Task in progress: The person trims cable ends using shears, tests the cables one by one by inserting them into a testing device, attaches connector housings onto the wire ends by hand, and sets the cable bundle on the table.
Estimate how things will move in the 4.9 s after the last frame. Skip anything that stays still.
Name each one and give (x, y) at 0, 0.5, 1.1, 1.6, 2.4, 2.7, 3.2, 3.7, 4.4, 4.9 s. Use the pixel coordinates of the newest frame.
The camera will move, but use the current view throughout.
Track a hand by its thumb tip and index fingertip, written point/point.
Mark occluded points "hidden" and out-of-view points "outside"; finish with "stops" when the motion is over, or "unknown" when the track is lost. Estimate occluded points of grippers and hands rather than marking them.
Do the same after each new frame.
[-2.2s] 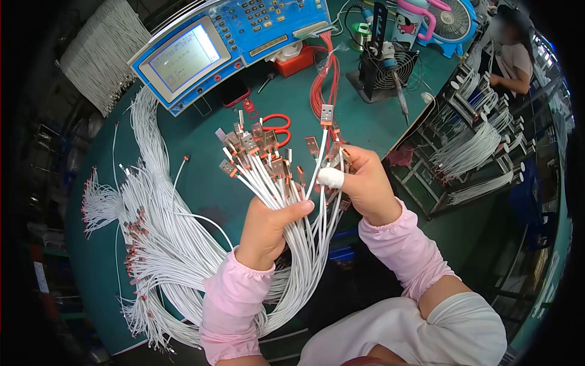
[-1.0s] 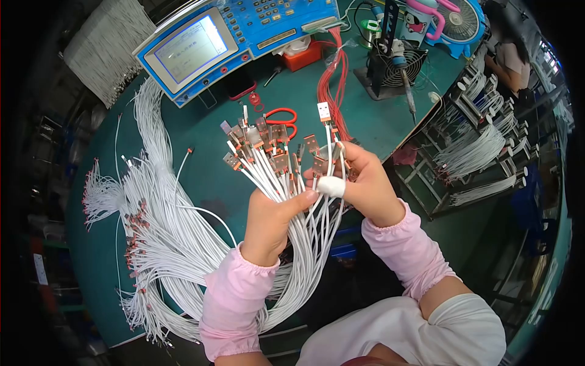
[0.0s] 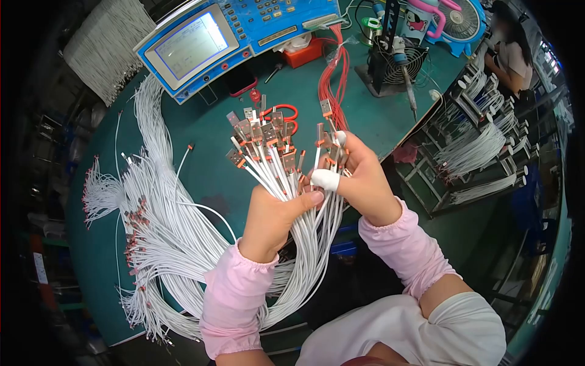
left hand: (319, 197)/(311, 171) (316, 197)/(311, 169) (317, 195)/(309, 167) (320, 197)/(311, 170) (309, 188)/(303, 179) (310, 187)/(305, 178) (311, 187)/(310, 177) (320, 197)/(310, 184) (318, 201)/(312, 187) (319, 198)/(314, 181)
right hand: (318, 178)/(318, 144) (318, 180)/(319, 138) (329, 175)/(325, 147) (318, 186)/(313, 147) (322, 177)/(323, 165) (323, 176)/(323, 159) (322, 176)/(323, 154) stops

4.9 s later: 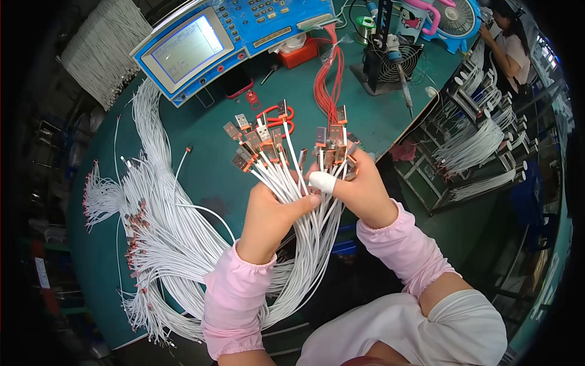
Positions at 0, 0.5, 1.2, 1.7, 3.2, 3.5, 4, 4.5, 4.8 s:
bundle of white USB cables: (313, 247) (310, 247) (311, 248) (310, 247) (317, 247) (319, 246) (338, 255) (334, 267) (319, 272)
left hand: (315, 197)/(310, 180) (313, 194)/(308, 177) (310, 191)/(305, 175) (313, 192)/(306, 173) (309, 195)/(309, 183) (314, 195)/(305, 179) (312, 197)/(309, 182) (267, 169)/(257, 157) (278, 175)/(266, 161)
right hand: (316, 179)/(318, 152) (314, 182)/(317, 150) (317, 176)/(321, 150) (316, 176)/(318, 150) (324, 174)/(326, 146) (318, 178)/(321, 141) (325, 175)/(329, 148) (413, 217)/(404, 202) (410, 187)/(406, 169)

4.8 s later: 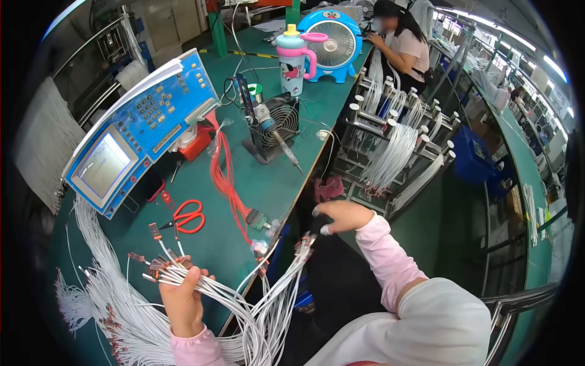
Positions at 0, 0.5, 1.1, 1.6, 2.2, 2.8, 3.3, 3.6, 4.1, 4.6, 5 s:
bundle of white USB cables: (257, 334) (254, 333) (235, 323) (237, 323) (244, 326) (246, 329) (255, 334) (258, 335) (256, 334) (248, 329) (237, 324)
left hand: (192, 269)/(182, 259) (204, 273)/(189, 257) (198, 265)/(195, 257) (199, 265)/(194, 257) (208, 264)/(200, 255) (206, 264)/(202, 256) (207, 265)/(205, 255) (207, 268)/(207, 259) (202, 263)/(196, 255) (208, 271)/(207, 261) (204, 270)/(205, 261)
right hand: (325, 232)/(315, 218) (198, 265)/(200, 255) (196, 247)/(195, 250) (197, 248)/(195, 243) (197, 250)/(196, 242) (200, 252)/(198, 245) (198, 252)/(198, 248) (202, 251)/(204, 246) (204, 250)/(204, 245) (195, 262)/(192, 253) (191, 247)/(197, 250)

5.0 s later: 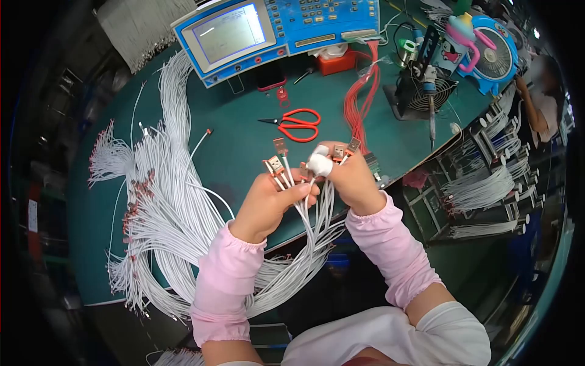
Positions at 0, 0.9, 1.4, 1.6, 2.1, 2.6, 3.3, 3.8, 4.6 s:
bundle of white USB cables: (305, 261) (304, 265) (304, 265) (305, 264) (304, 267) (305, 266) (312, 271) (308, 271) (295, 285)
bundle of white USB cables: (170, 238) (170, 238) (170, 238) (170, 238) (170, 238) (170, 238) (170, 238) (170, 238) (207, 260)
left hand: (307, 187)/(311, 178) (308, 179)/(307, 168) (308, 178)/(308, 179) (311, 180)/(310, 184) (305, 177)/(303, 173) (314, 188)/(319, 193) (293, 225)/(301, 208) (174, 278)/(173, 268) (182, 216)/(179, 209)
right hand: (311, 157)/(313, 163) (317, 150)/(313, 157) (306, 162)/(305, 157) (306, 163)/(304, 158) (319, 158)/(319, 139) (315, 171)/(313, 168) (357, 189)/(351, 196) (359, 165)/(349, 177) (543, 293)/(549, 274)

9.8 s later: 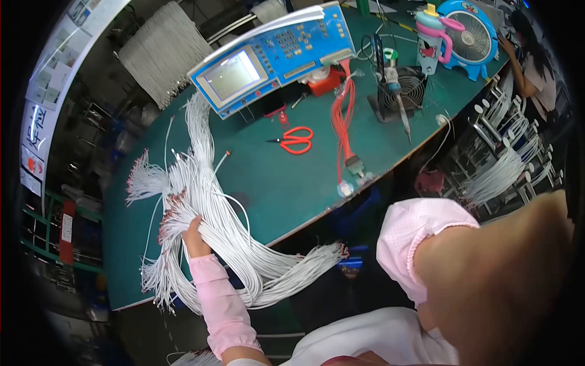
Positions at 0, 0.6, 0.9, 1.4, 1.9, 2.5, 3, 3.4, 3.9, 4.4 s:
bundle of white USB cables: (224, 249) (226, 248) (228, 248) (226, 247) (227, 247) (215, 241) (242, 207) (288, 213) (288, 204) (291, 205)
single white USB cable: (215, 174) (215, 174) (215, 174) (215, 174) (215, 174) (211, 177) (296, 191) (327, 211) (329, 207) (334, 211)
left hand: (201, 217)/(199, 209) (200, 219)/(192, 208) (199, 218)/(197, 209) (198, 219)/(200, 213) (199, 216)/(189, 208) (187, 204)/(176, 197) (241, 167)/(247, 138) (302, 178)/(305, 159) (301, 173)/(303, 163) (304, 177)/(305, 159)

